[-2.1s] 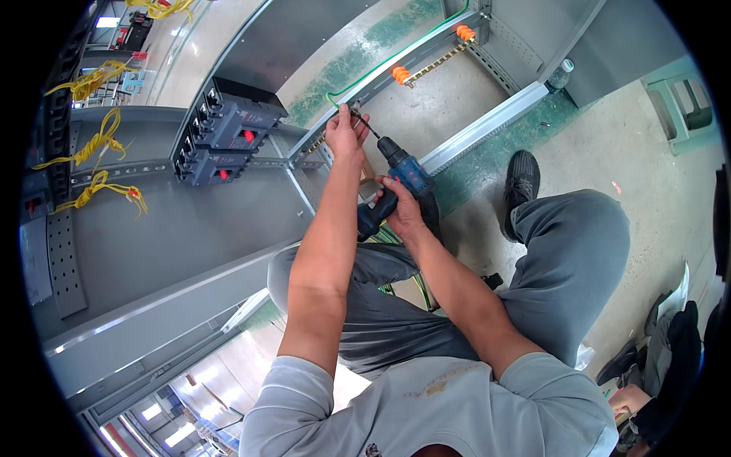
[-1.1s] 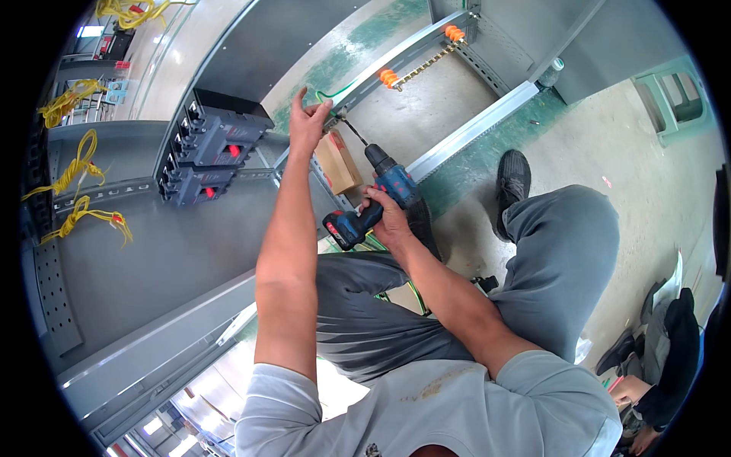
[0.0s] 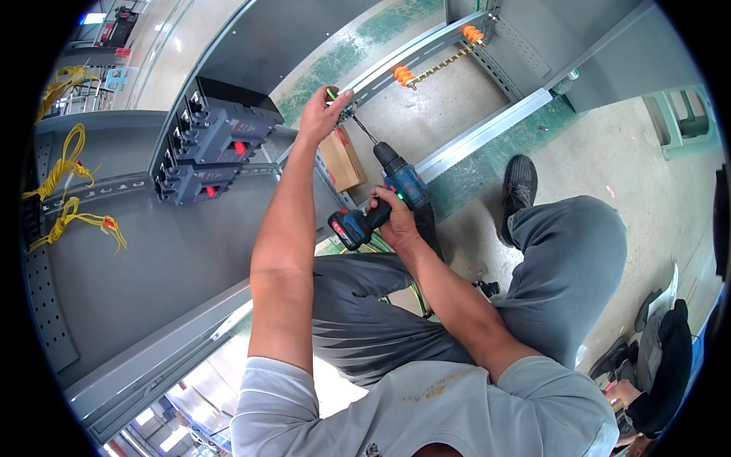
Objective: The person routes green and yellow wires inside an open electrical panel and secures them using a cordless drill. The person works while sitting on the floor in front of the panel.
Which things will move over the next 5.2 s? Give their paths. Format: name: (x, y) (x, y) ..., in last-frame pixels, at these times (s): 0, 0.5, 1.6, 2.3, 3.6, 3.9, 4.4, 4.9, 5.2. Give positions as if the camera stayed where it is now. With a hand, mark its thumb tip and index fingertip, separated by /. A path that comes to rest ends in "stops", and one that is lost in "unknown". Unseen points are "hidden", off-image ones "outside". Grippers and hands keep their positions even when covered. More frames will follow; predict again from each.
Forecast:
blue and black cordless drill: (396, 190) (395, 189) (426, 183) (491, 220) (491, 206) stops
green and yellow ground wire: (382, 66) (381, 67) (398, 57) (392, 58) (407, 62) (411, 63) (411, 60) stops
left hand: (351, 93)/(338, 95) (350, 94)/(339, 97) (355, 98)/(338, 87) (350, 117)/(336, 87) (358, 113)/(342, 102) (356, 114)/(343, 105) (354, 115)/(339, 106) (358, 116)/(341, 99) (357, 107)/(341, 93)
right hand: (379, 190)/(379, 188) (377, 189)/(380, 176) (417, 191)/(411, 174) (485, 218)/(480, 217) (480, 31)/(478, 28) (481, 31)/(476, 28) (469, 23)/(469, 24) (468, 19)/(468, 19) (502, 73)/(500, 66)

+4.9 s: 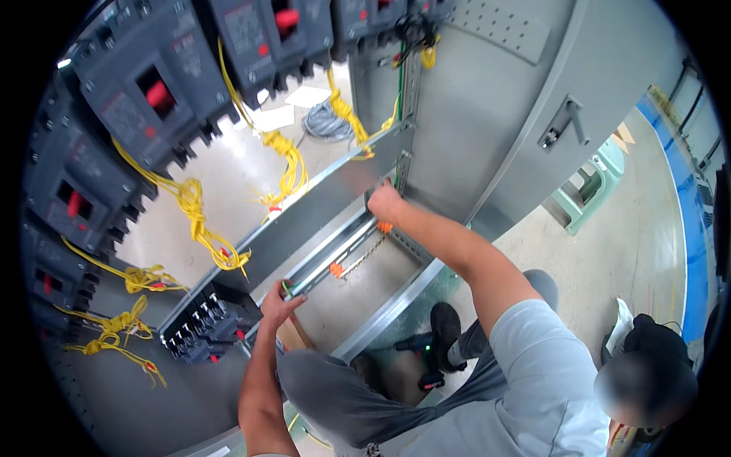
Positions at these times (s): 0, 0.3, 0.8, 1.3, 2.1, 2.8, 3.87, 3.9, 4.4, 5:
blue and black cordless drill: (425, 350) (425, 350) (425, 350) (425, 350) (425, 350) (425, 350) (425, 350) (425, 350) (420, 343) (451, 329)
left hand: (304, 300)/(288, 285) (303, 294)/(288, 279) (296, 319)/(277, 309) (361, 416)/(350, 410) (385, 445)/(378, 443) (394, 430)/(384, 430) outside outside outside unknown
right hand: (380, 209)/(380, 207) (408, 251)/(406, 245) (468, 290)/(460, 271) (470, 310)/(458, 288) (448, 335)/(435, 313) (483, 302)/(475, 288) (442, 335)/(441, 324) (435, 340)/(436, 330) (419, 361)/(426, 357) (448, 347)/(451, 337)

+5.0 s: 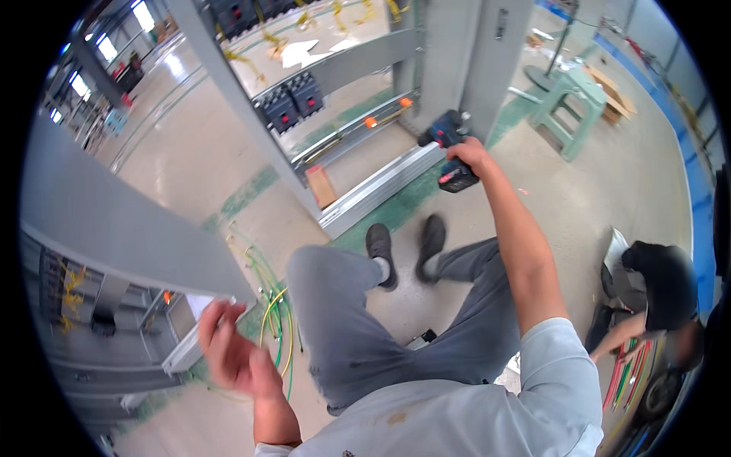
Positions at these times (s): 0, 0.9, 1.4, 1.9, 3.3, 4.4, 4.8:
blue and black cordless drill: (450, 139) (432, 176) (374, 254) (380, 325) (332, 357) (265, 361) (259, 368)
small dark driver bit: hidden hidden (300, 286) (320, 334) stops
left hand: (254, 344)/(230, 328) outside (270, 323)/(275, 314) (263, 341)/(261, 323) (251, 382)/(250, 381) (248, 440)/(251, 437) (182, 411)/(186, 405)
right hand: (449, 157)/(452, 157) (409, 189)/(415, 174) (351, 269)/(357, 240) (356, 329)/(368, 303) (334, 358)/(343, 351) (280, 369)/(282, 355) (276, 379)/(275, 367)

